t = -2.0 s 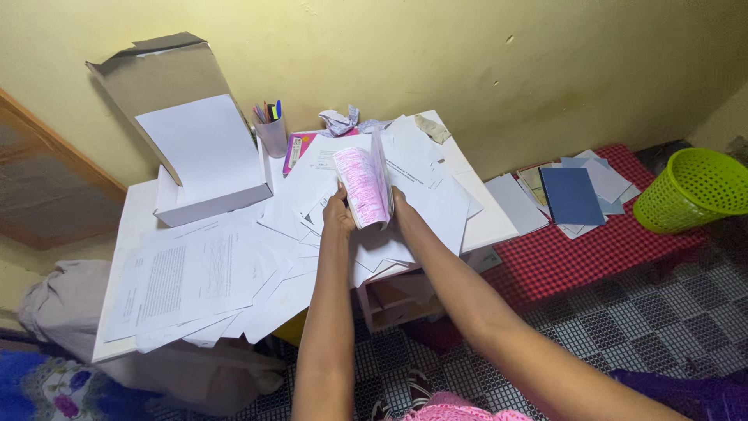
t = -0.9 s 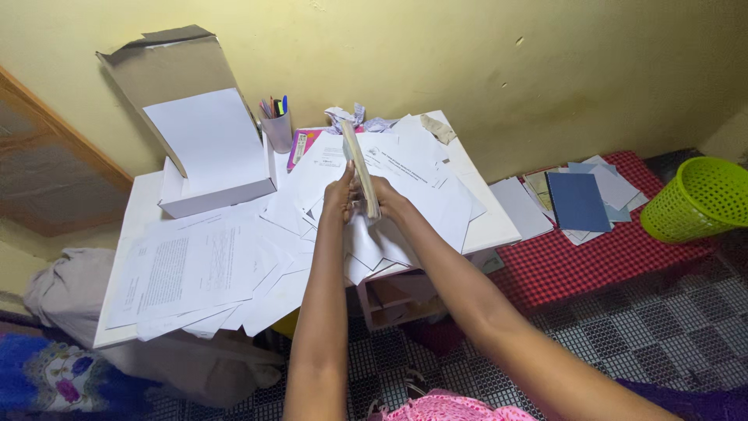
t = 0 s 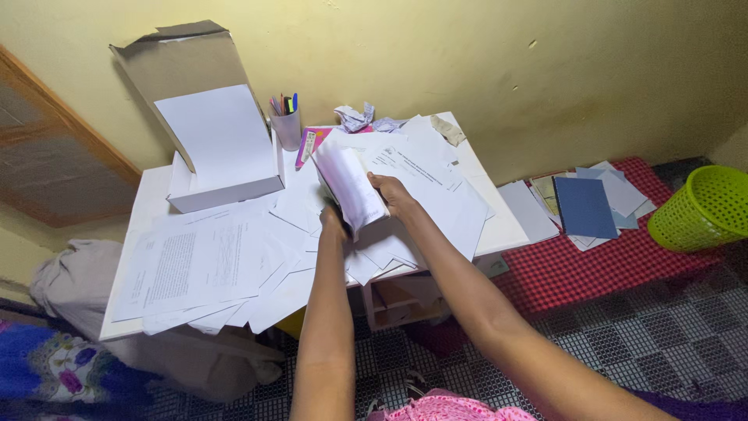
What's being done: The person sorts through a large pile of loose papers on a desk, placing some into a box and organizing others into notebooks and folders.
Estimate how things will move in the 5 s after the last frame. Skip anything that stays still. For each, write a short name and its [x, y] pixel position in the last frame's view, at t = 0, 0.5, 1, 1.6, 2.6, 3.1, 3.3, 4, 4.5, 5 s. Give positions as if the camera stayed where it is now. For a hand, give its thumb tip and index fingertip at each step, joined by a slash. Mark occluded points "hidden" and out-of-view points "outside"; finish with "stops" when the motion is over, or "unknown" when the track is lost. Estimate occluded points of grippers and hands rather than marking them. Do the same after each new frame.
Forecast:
colorful patterned spiral notebook: [349, 187] [358, 184] [342, 162] [299, 139] [318, 173] stops
large brown envelope: [187, 81] [187, 81] [187, 81] [187, 81] [187, 81] [189, 86] [185, 86] [170, 86] [166, 51] [212, 39]
blank white paper sheet: [220, 134] [220, 134] [220, 134] [220, 134] [220, 134] [214, 147] [211, 148] [194, 148] [188, 119] [247, 112]
left hand: [325, 193]/[344, 192] [345, 182]/[346, 185] [332, 168]/[328, 159] [242, 171]/[236, 161] [267, 150]/[265, 143] [197, 178]/[163, 167] [196, 177]/[159, 161] [170, 155]/[120, 152] [155, 120]/[149, 131] [219, 115]/[218, 113]
right hand: [368, 172]/[359, 178] [375, 154]/[367, 169] [352, 158]/[349, 155] [324, 138]/[322, 138] [323, 142]/[331, 126] [229, 156]/[249, 133] [231, 154]/[253, 131] [230, 141]/[238, 141] [243, 116]/[248, 116] [372, 133]/[366, 134]

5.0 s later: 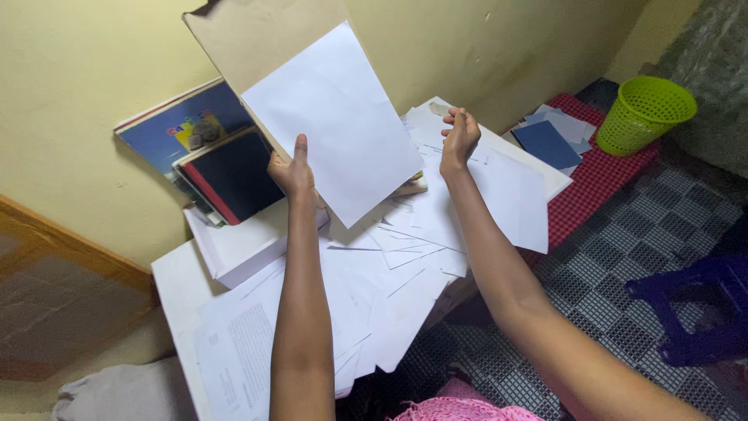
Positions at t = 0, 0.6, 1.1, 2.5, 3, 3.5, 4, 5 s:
colorful patterned spiral notebook: [414, 185] [414, 185] [414, 185] [384, 98] [363, 124] [343, 129] [293, 111] [292, 127]
large brown envelope: [286, 56] [425, 57] [448, 35] [445, 81] [433, 119] [437, 124] stops
blank white paper sheet: [333, 123] [449, 136] [466, 115] [476, 143] [467, 169] [476, 179] stops
black notebook with red spine: [231, 178] [231, 178] [231, 178] [231, 178] [231, 178] [231, 178] [261, 170] [214, 173]
left hand: [305, 135]/[297, 136] [425, 119]/[418, 119] [387, 120]/[374, 124] [344, 117]/[341, 131] [325, 145]/[323, 155] [307, 156]/[304, 157] [252, 179]/[221, 186] [173, 175]/[168, 168]
right hand: [460, 106]/[448, 110] [467, 110]/[472, 126] [495, 91]/[488, 82] [493, 112]/[480, 113] [464, 129]/[483, 117] [348, 125]/[341, 125] [315, 120]/[315, 110] [321, 128]/[321, 120]

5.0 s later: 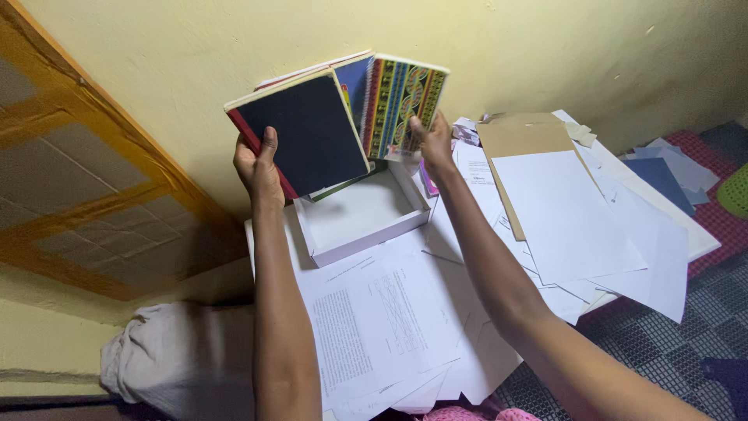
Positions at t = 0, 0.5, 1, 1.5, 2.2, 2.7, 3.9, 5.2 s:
colorful patterned spiral notebook: [403, 109] [359, 138] [345, 143] [333, 147] [320, 154] [294, 139] hidden hidden
black notebook with red spine: [299, 136] [298, 151] [331, 139] [401, 113] [400, 129] [347, 152] [332, 156] [312, 142]
left hand: [272, 129]/[264, 120] [271, 143]/[263, 138] [309, 126]/[298, 121] [322, 147]/[294, 145] [304, 153]/[295, 153] [298, 150]/[307, 156] [326, 186]/[292, 169] [400, 169]/[383, 155]
right hand: [416, 117]/[417, 108] [353, 147]/[355, 137] [358, 120]/[353, 115] [414, 104]/[421, 95] [415, 120]/[422, 110] [362, 142]/[365, 130] [356, 171]/[368, 158] [454, 144]/[453, 142]

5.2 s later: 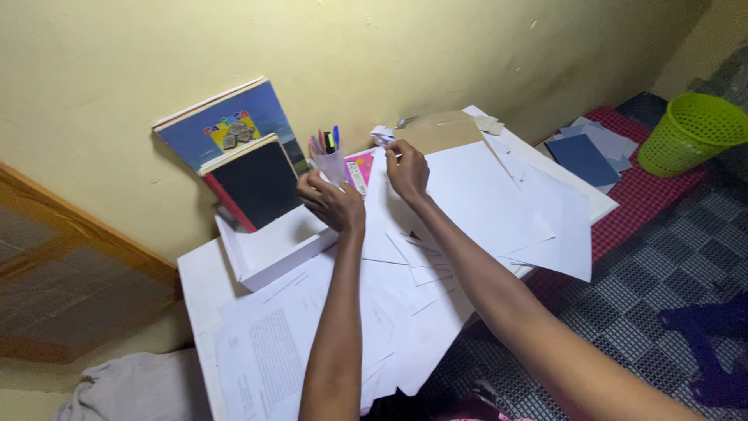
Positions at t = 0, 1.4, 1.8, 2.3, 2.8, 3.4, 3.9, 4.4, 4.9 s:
large brown envelope: [442, 140] [442, 140] [442, 140] [442, 140] [468, 158] [468, 143] [496, 91] [523, 121] [593, 100]
blank white paper sheet: [482, 202] [482, 202] [488, 187] [485, 194] [414, 206] [390, 223] stops
left hand: [336, 183]/[314, 173] [470, 189]/[454, 171] [466, 190]/[434, 174] [455, 181]/[440, 176] [381, 191]/[374, 188] [440, 187]/[410, 184] [502, 139]/[475, 138] [530, 159]/[516, 157] [599, 142]/[583, 140]
right hand: [388, 151]/[387, 148] [474, 180]/[487, 157] [491, 174]/[515, 158] [495, 168]/[511, 154] [501, 151]/[524, 138] [506, 140]/[510, 136] [557, 99]/[552, 87] [607, 122]/[597, 119] [724, 129]/[698, 136]

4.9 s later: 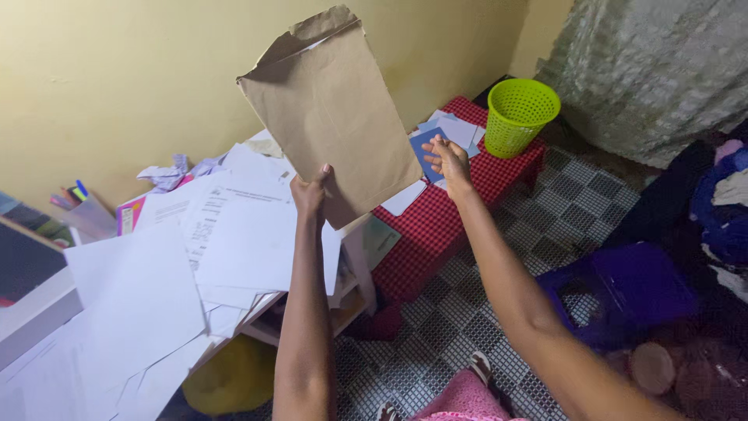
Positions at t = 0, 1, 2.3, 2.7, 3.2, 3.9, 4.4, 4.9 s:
large brown envelope: [332, 120] [394, 78] [403, 60] [395, 67] [378, 106] [405, 136] [417, 153] [422, 159]
left hand: [327, 167]/[321, 164] [373, 115]/[368, 116] [360, 138]/[370, 145] [394, 131]/[393, 137] [398, 157]/[391, 158] [421, 178]/[420, 179] [432, 187]/[428, 191] [436, 190]/[435, 193]
right hand: [437, 134]/[429, 141] [433, 91]/[430, 80] [432, 76]/[427, 71] [420, 92]/[415, 89] [421, 95]/[412, 102] [442, 124]/[435, 133] [447, 149]/[441, 157] [443, 154]/[439, 162]

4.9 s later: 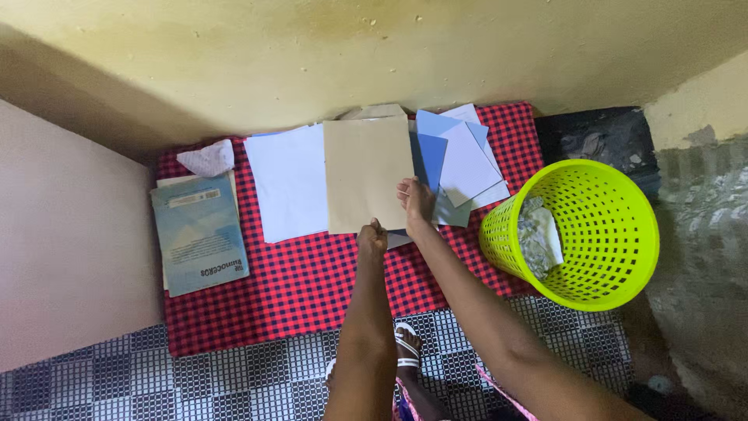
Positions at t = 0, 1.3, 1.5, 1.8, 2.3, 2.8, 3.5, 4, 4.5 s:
left hand: [376, 215]/[370, 218] [336, 207]/[342, 206] [277, 191]/[279, 192] [29, 166]/[71, 166] outside outside outside outside outside
right hand: [414, 178]/[404, 182] [387, 193]/[386, 196] [352, 170]/[346, 171] [150, 108]/[152, 136] outside outside outside outside outside

